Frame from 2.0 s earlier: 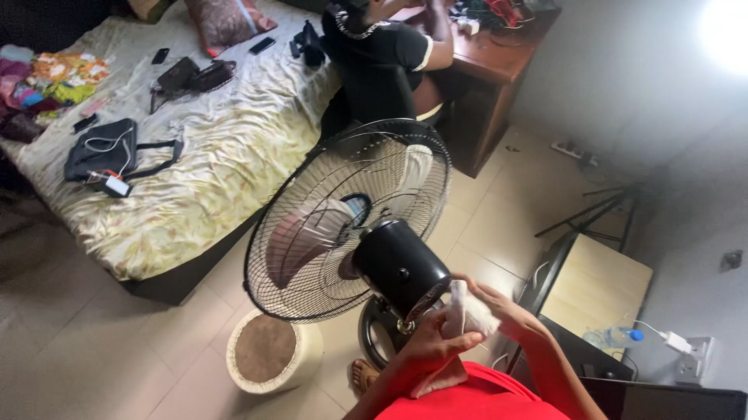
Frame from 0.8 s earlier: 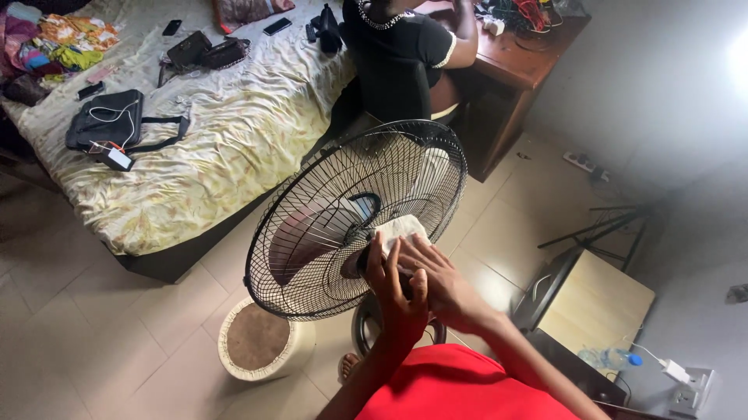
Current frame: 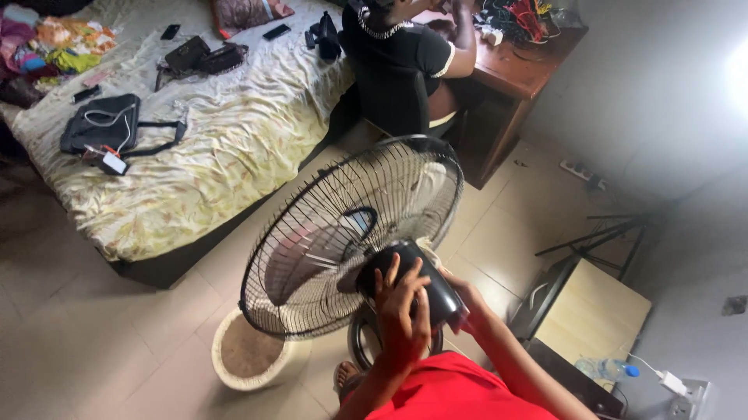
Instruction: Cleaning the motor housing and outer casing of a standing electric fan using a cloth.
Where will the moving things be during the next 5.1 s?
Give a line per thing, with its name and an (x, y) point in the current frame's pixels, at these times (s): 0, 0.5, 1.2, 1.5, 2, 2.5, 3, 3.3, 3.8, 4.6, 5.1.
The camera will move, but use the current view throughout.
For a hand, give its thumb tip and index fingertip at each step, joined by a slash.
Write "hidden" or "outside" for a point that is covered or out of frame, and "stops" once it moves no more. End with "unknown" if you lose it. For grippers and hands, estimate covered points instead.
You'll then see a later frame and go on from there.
white cleaning cloth: (430, 253) (440, 289) (453, 335) (463, 345) (403, 279) (398, 282) (378, 299) (381, 303) (348, 338) (389, 344) (366, 312)
black standing fan: (368, 251) (373, 254) (372, 251) (370, 250) (369, 248) (371, 255) (387, 243) (381, 243) (375, 256) (383, 255) (382, 259)
left hand: (421, 291)/(428, 281) (422, 293)/(430, 284) (424, 291)/(431, 274) (424, 295)/(431, 282) (380, 294)/(379, 253) (346, 304)/(362, 281) (381, 324)/(381, 315) (354, 323)/(369, 316) (325, 326)/(331, 319) (364, 318)/(377, 325) (369, 318)/(380, 309)
right hand: (443, 266)/(424, 274) (447, 297)/(435, 302) (457, 297)/(446, 305) (468, 300)/(455, 312) (395, 322)/(383, 294) (419, 261)/(415, 260) (386, 334)/(370, 329) (371, 353)/(355, 332) (415, 337)/(400, 334) (404, 305)/(400, 284) (402, 308)/(398, 284)

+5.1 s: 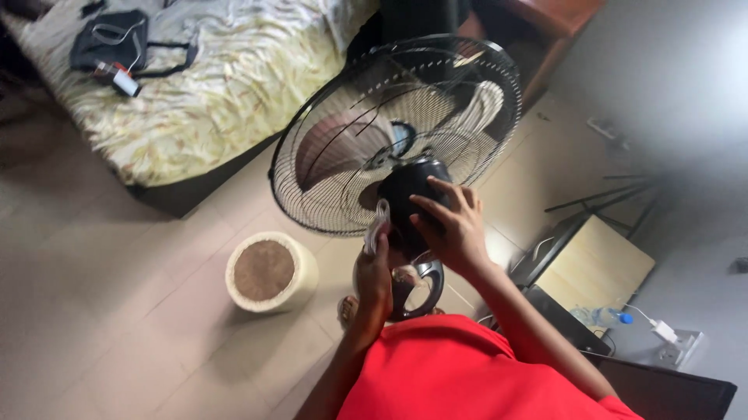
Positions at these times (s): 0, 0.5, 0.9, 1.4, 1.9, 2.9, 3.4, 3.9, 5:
white cleaning cloth: (379, 231) (397, 248) (400, 255) (402, 249) (393, 228) (420, 191) (429, 210) outside (467, 56)
black standing fan: (403, 163) (404, 162) (414, 160) (409, 160) (407, 163) (400, 158) (393, 150) (393, 150) (383, 164)
left hand: (381, 235)/(392, 231) (396, 241)/(393, 233) (392, 237)/(389, 228) (395, 239)/(391, 232) (396, 231)/(394, 227) (418, 196)/(414, 189) (404, 195)/(420, 181) (389, 111)/(374, 83) (393, 93)/(361, 50)
right hand: (416, 220)/(415, 197) (417, 224)/(416, 201) (415, 222)/(415, 200) (419, 222)/(418, 199) (419, 222)/(419, 196) (432, 218)/(432, 192) (443, 232)/(439, 194) (552, 49)/(545, 33) (470, 64)/(465, 51)

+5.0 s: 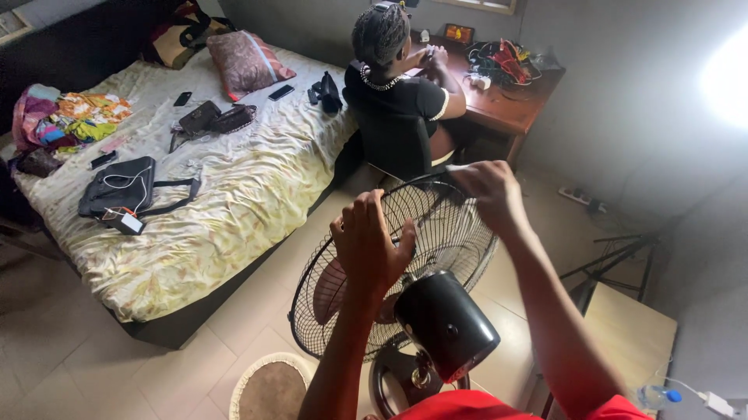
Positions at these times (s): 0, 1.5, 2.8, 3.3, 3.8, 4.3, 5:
white cleaning cloth: (460, 173) (505, 173) (495, 211) (339, 302) (354, 250) (447, 227) (425, 257)
black standing fan: (409, 280) (424, 277) (417, 280) (415, 277) (395, 277) stops
left hand: (409, 217)/(377, 187) (417, 217)/(386, 185) (390, 218)/(382, 188) (357, 207)/(365, 187) (324, 235)/(345, 217) (344, 239)/(352, 212) (341, 236)/(349, 210)
right hand: (464, 179)/(458, 169) (503, 174)/(510, 167) (494, 205)/(502, 192) (358, 295)/(346, 289) (361, 274)/(346, 253) (451, 230)/(445, 224) (435, 244)/(435, 246)

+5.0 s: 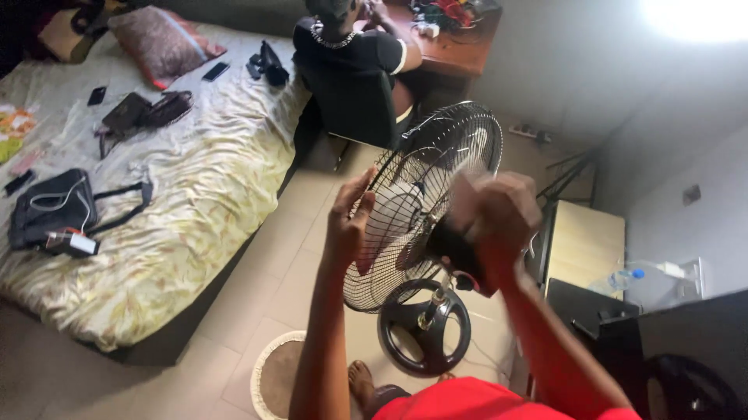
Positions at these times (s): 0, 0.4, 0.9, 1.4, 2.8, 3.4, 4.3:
white cleaning cloth: (465, 196) (403, 166) (365, 272) (406, 143) (413, 233) (366, 297) (427, 202)
left hand: (374, 197)/(376, 170) (367, 196)/(378, 175) (388, 207)/(382, 177) (352, 177)/(374, 174) (382, 189)/(370, 171) (388, 199)/(380, 177) (392, 198)/(378, 172)
right hand: (472, 181)/(474, 183) (399, 205)/(384, 191) (361, 304)/(341, 287) (423, 154)/(411, 148) (419, 258)/(416, 240) (348, 316)/(338, 299) (403, 209)/(401, 197)

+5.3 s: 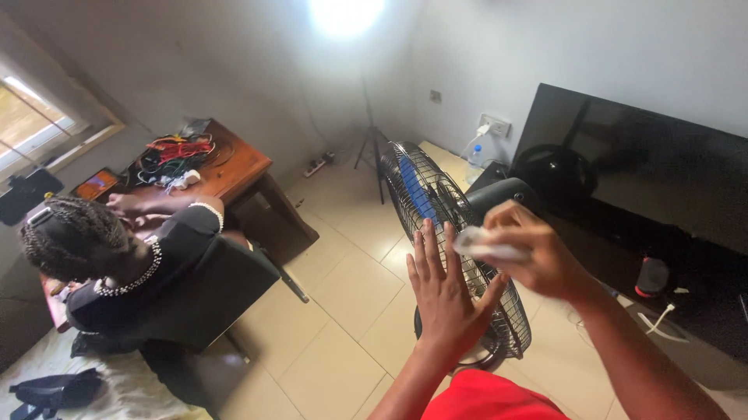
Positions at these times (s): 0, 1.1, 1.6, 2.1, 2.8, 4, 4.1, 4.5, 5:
white cleaning cloth: (485, 245) (439, 249) (405, 218) (413, 244) (376, 136) (397, 143) (396, 141) (416, 172) (407, 143)
black standing fan: (465, 239) (448, 208) (448, 208) (448, 208) (448, 208) (424, 195) (421, 194) (420, 194) (417, 185)
left hand: (503, 277)/(446, 224) (417, 223)/(422, 230) (385, 199)/(392, 187) (402, 216)/(414, 231) (380, 157)/(367, 162) (393, 145)/(406, 138) (392, 143)/(406, 133) (412, 196)/(433, 158) (405, 143)/(416, 135)
right hand: (485, 262)/(475, 244) (460, 267)/(470, 220) (458, 245)/(438, 206) (433, 241)/(430, 217) (450, 209)/(477, 186) (436, 205)/(457, 190) (436, 200)/(457, 186) (436, 203)/(453, 187) (428, 179)/(440, 170)

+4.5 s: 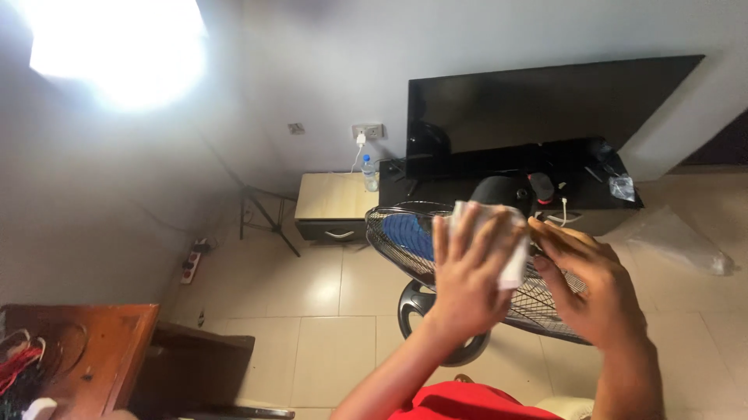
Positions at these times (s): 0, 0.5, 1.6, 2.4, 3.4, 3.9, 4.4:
white cleaning cloth: (493, 240) (400, 204) (378, 200) (396, 215) (461, 287) (489, 278) (540, 287)
black standing fan: (485, 257) (486, 251) (492, 243) (490, 250) (499, 248) (515, 244) (505, 246)
left hand: (506, 270)/(513, 217) (399, 205)/(404, 190) (374, 211)/(376, 188) (395, 237)/(399, 207) (475, 313)/(490, 297) (519, 309)/(533, 283) (562, 335)/(570, 294)
right hand: (535, 261)/(534, 232) (514, 241)/(520, 224) (516, 243)/(527, 224) (513, 245)/(521, 226) (529, 236)/(527, 221) (566, 277)/(567, 262) (586, 331)/(615, 309)

